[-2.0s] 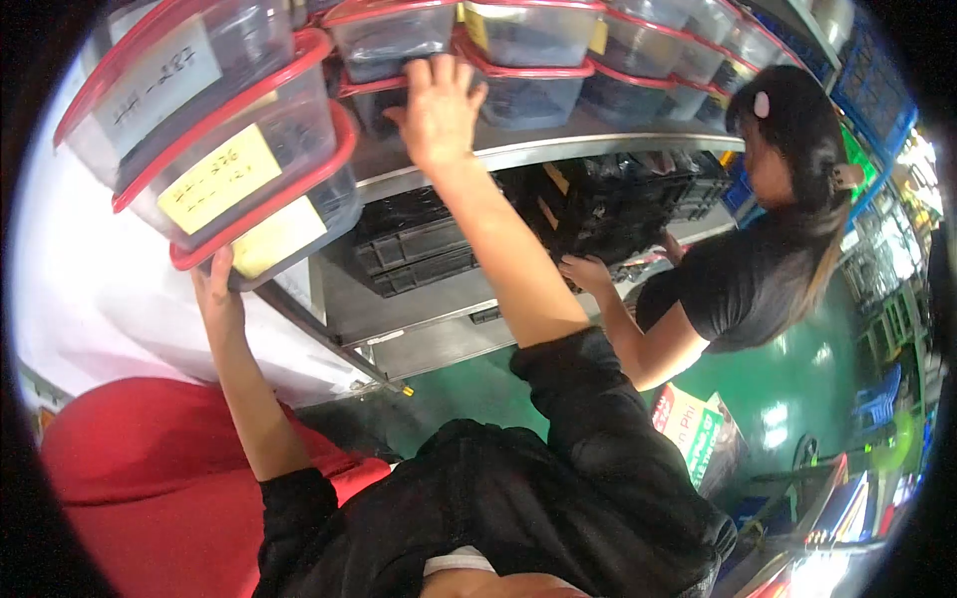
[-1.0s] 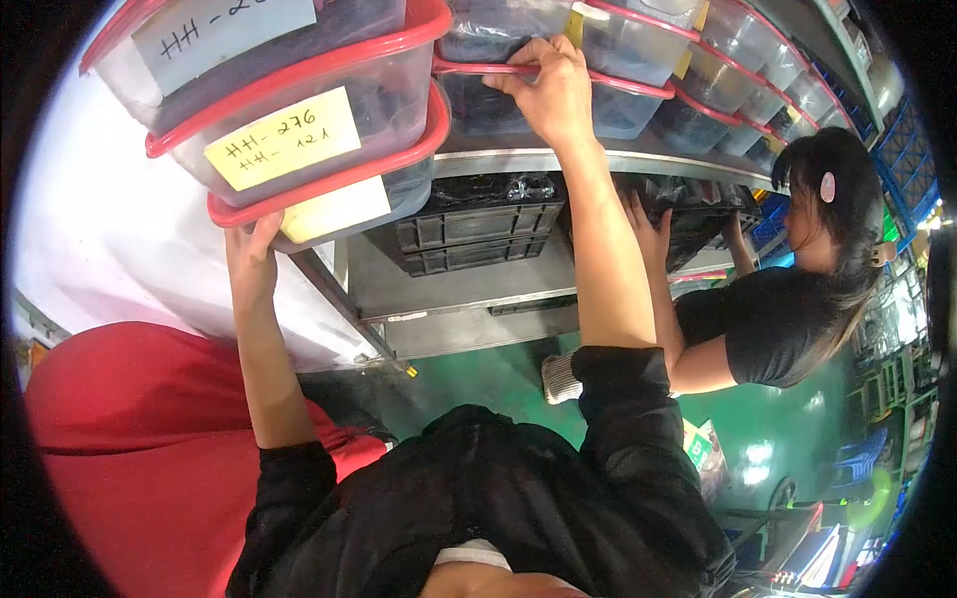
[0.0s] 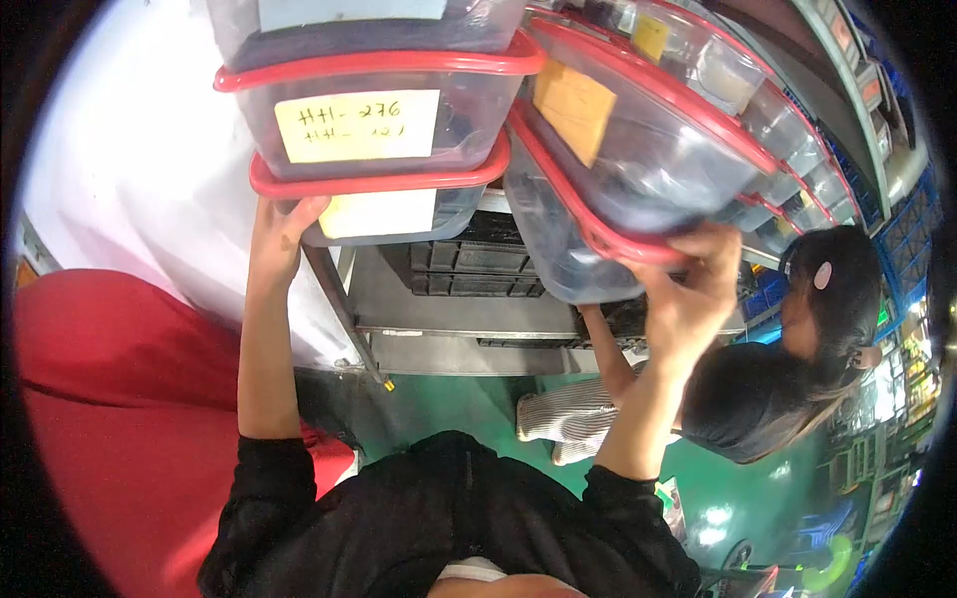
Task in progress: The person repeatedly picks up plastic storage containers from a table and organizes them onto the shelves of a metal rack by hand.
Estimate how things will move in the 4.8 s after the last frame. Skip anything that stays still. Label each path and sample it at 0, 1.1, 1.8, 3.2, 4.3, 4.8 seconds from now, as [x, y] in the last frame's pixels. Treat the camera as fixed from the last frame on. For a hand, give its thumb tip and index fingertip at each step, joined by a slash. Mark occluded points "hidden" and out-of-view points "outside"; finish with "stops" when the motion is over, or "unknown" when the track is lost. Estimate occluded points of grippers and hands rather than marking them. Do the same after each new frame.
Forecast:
stack of three red-lidded tubs labelled HH-287 and HH-276: [377, 120] [548, 96] [550, 106] hidden hidden [545, 114]
stack of two red-lidded tubs: [628, 179] [740, 288] [755, 304] outside outside hidden
left hand: [321, 192]/[301, 149] [497, 135]/[468, 96] [568, 171]/[573, 99] [649, 575]/[657, 574] outside outside
right hand: [628, 253]/[673, 248] [741, 380]/[774, 385] [757, 403]/[784, 415] outside outside outside

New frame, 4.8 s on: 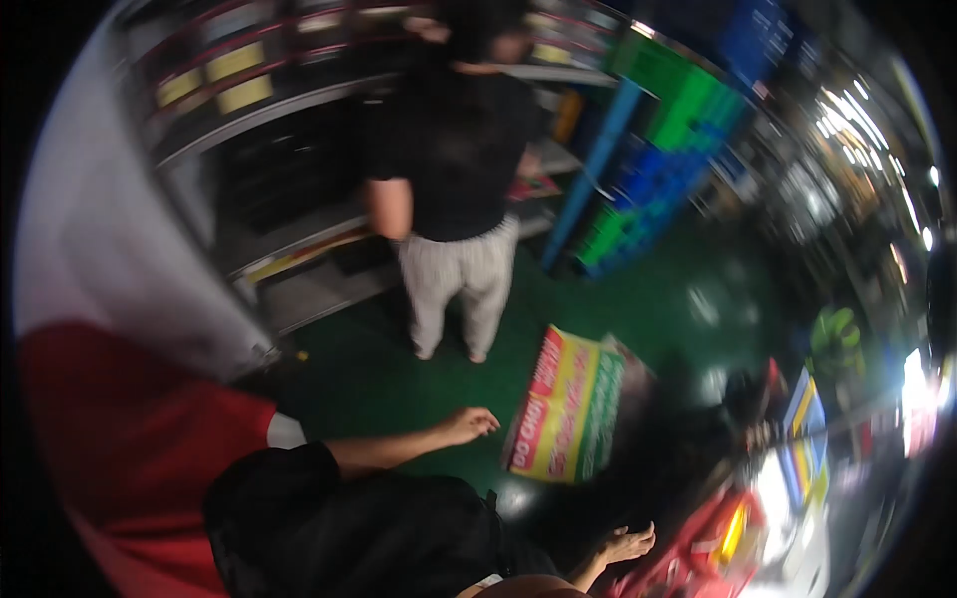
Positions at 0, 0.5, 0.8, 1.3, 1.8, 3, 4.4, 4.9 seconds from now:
stack of three red-lidded tubs labelled HH-287 and HH-276: [239, 64] [239, 64] [239, 64] [249, 46] [236, 56] [259, 34] outside hidden
left hand: [488, 425]/[496, 427] [261, 260]/[272, 257] [204, 142]/[210, 134] [211, 67]/[217, 76] [196, 75]/[208, 71] [258, 76]/[243, 64] [499, 49]/[494, 35] [589, 50]/[594, 42]
right hand: [628, 528]/[652, 524] [265, 217]/[258, 191] [259, 101]/[279, 86] [277, 55]/[299, 54] [247, 95]/[274, 67] [272, 84]/[297, 53] [554, 123]/[557, 118] [612, 75]/[615, 70]

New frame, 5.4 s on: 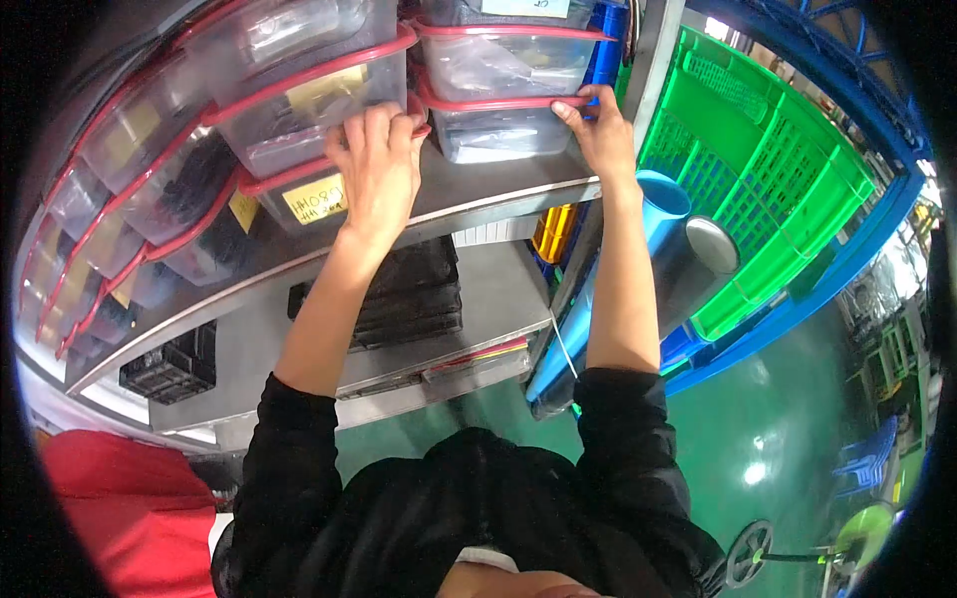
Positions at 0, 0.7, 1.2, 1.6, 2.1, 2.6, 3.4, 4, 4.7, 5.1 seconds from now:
stack of red-lidded tubs with white HH-089 label: [505, 72] [526, 76] [506, 86] [507, 75] [540, 68] [529, 70] stops
stack of red-lidded tubs with yellow labels: [314, 120] [315, 114] [317, 118] [321, 121] [321, 121] [321, 119] [435, 99] [418, 92] [368, 114] [368, 114]
stack of three clear red-lidded tubs: [182, 187] [182, 187] [182, 187] [182, 187] [182, 187] [182, 187] [182, 187] [182, 187] [175, 198] [187, 207]
left hand: [423, 136]/[414, 122] [411, 158]/[403, 140] [387, 174]/[389, 146] [489, 186]/[472, 135] [537, 180]/[513, 124] [322, 198]/[260, 189] [348, 126]/[362, 99] [335, 115]/[350, 91] [145, 262]/[163, 246] [155, 258]/[185, 238]
right hand: [555, 105]/[584, 95] [547, 129]/[584, 123] [442, 126]/[447, 121] [459, 129]/[477, 114] [510, 126]/[525, 109] [426, 81]/[414, 91] [438, 186]/[493, 162] [428, 135]/[495, 83] [213, 262]/[232, 159] [212, 269]/[239, 178]

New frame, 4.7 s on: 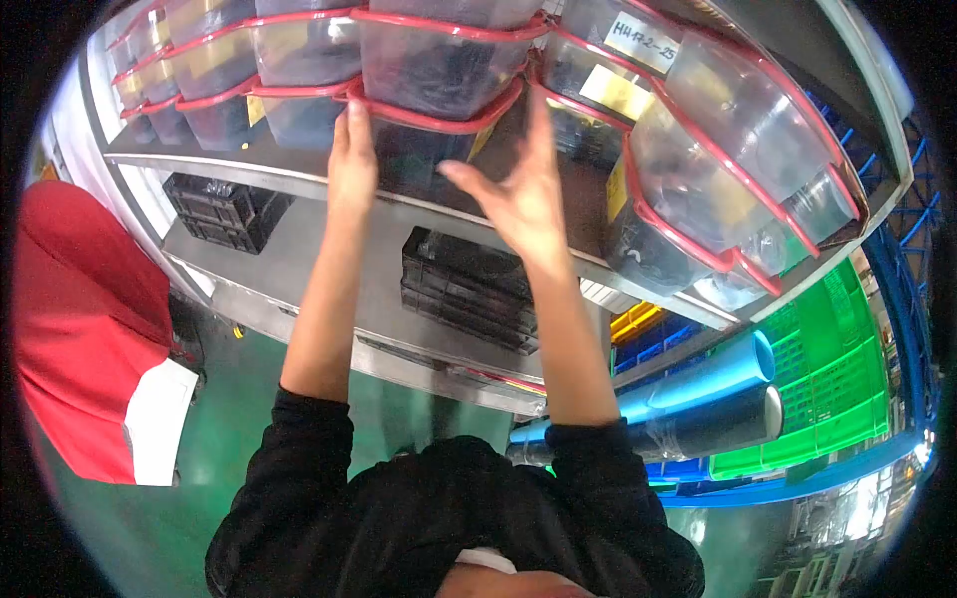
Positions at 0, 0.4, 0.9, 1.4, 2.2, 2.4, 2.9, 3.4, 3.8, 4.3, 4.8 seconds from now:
stack of three clear red-lidded tubs: [444, 75] [474, 99] [583, 132] [473, 100] [473, 100] [541, 124] [437, 89] stops
stack of three clear red-lidded tubs: [307, 57] [307, 57] [307, 57] [307, 57] [353, 67] [381, 62] [385, 59] [349, 63] [353, 59] [378, 63] [339, 55]
left hand: [353, 102]/[362, 101] [388, 111]/[404, 116] [523, 166]/[503, 136] [253, 138]/[246, 119] [309, 108]/[312, 96] [330, 87]/[347, 89] [350, 95]/[362, 76] [315, 97]/[343, 79] [320, 96]/[351, 77] [353, 97]/[375, 74] [188, 115]/[172, 97]
right hand: [451, 171]/[541, 100] [457, 180]/[550, 128] [562, 229]/[623, 198] [354, 204]/[353, 170] [383, 174]/[403, 137] [479, 213]/[591, 226] [386, 121]/[413, 40] outside outside outside outside

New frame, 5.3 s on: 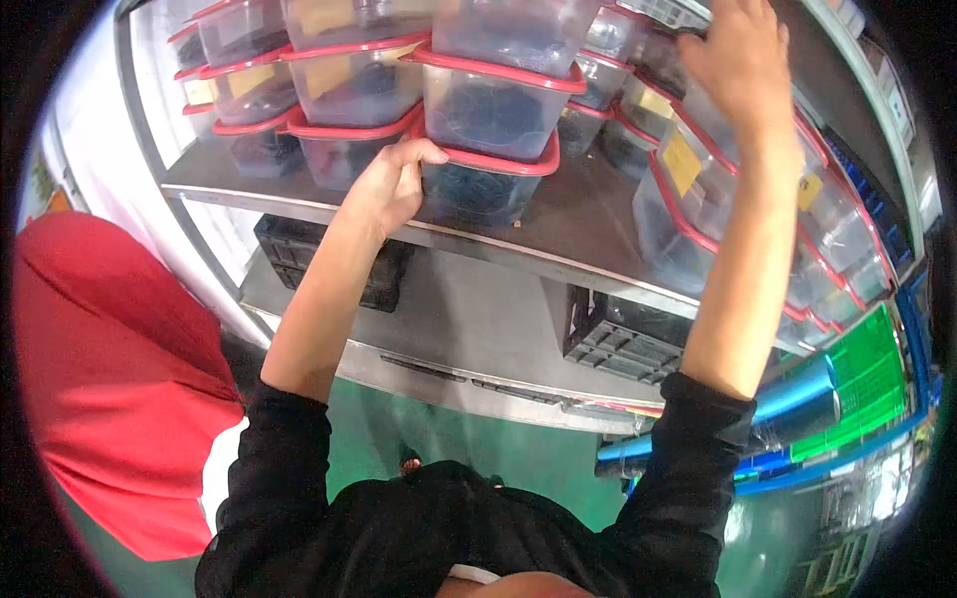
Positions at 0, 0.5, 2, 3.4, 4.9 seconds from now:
stack of three red-lidded tubs labelled HH-287 and HH-276: [254, 93] [254, 93] [254, 93] [254, 93] [289, 91]
stack of three clear red-lidded tubs: [493, 112] [492, 111] [630, 165] [607, 143] [607, 143]
stack of three clear red-lidded tubs: [356, 90] [356, 90] [356, 90] [436, 102] [408, 95]
left hand: [441, 148]/[444, 145] [417, 131]/[436, 117] [631, 243]/[548, 147] [373, 124]/[386, 115] [267, 126]/[290, 109]
right hand: [709, 30]/outside [770, 18]/[789, 27] [760, 19]/[765, 14] [446, 172]/[455, 152] [316, 142]/[325, 128]

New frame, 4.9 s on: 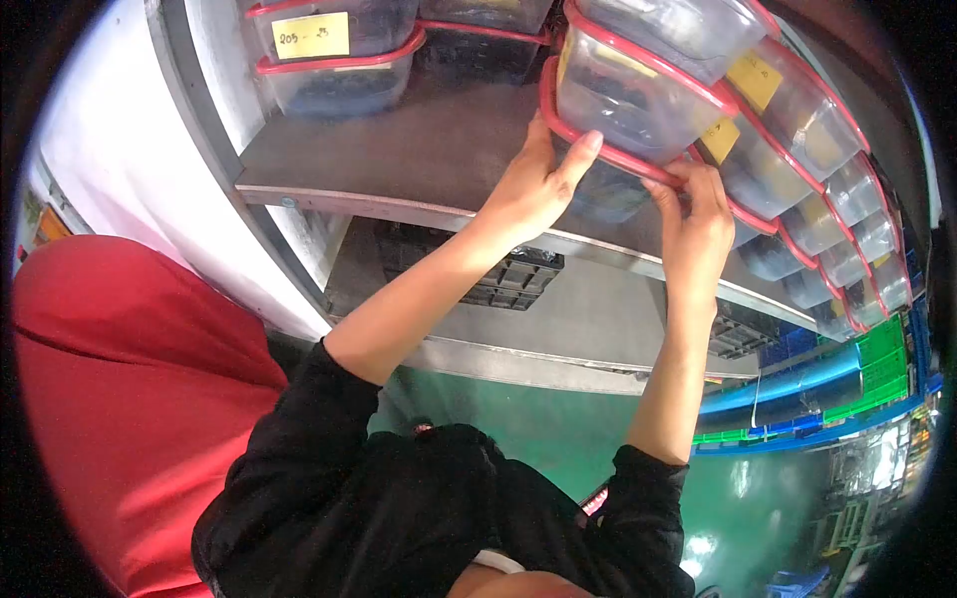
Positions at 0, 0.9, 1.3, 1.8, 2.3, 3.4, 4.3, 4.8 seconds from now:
stack of red-lidded tubs labelled 205: [336, 33] [324, 34] [364, 37] [449, 34] [449, 35] [409, 50] [489, 61] [487, 64]
left hand: [601, 141]/[556, 101] [283, 59]/[250, 73] [354, 87]/[299, 50] [437, 83]/[368, 37] [437, 82]/[371, 41] [350, 50]/[361, 57] [425, 42]/[455, 51] [331, 350]/[337, 333]
right hand: [654, 183]/[674, 173] [381, 72]/[393, 50] [433, 86]/[448, 69] [519, 80]/[524, 70] [516, 76]/[518, 77] [402, 112]/[410, 102] [387, 142]/[361, 130] [457, 432]/[453, 418]

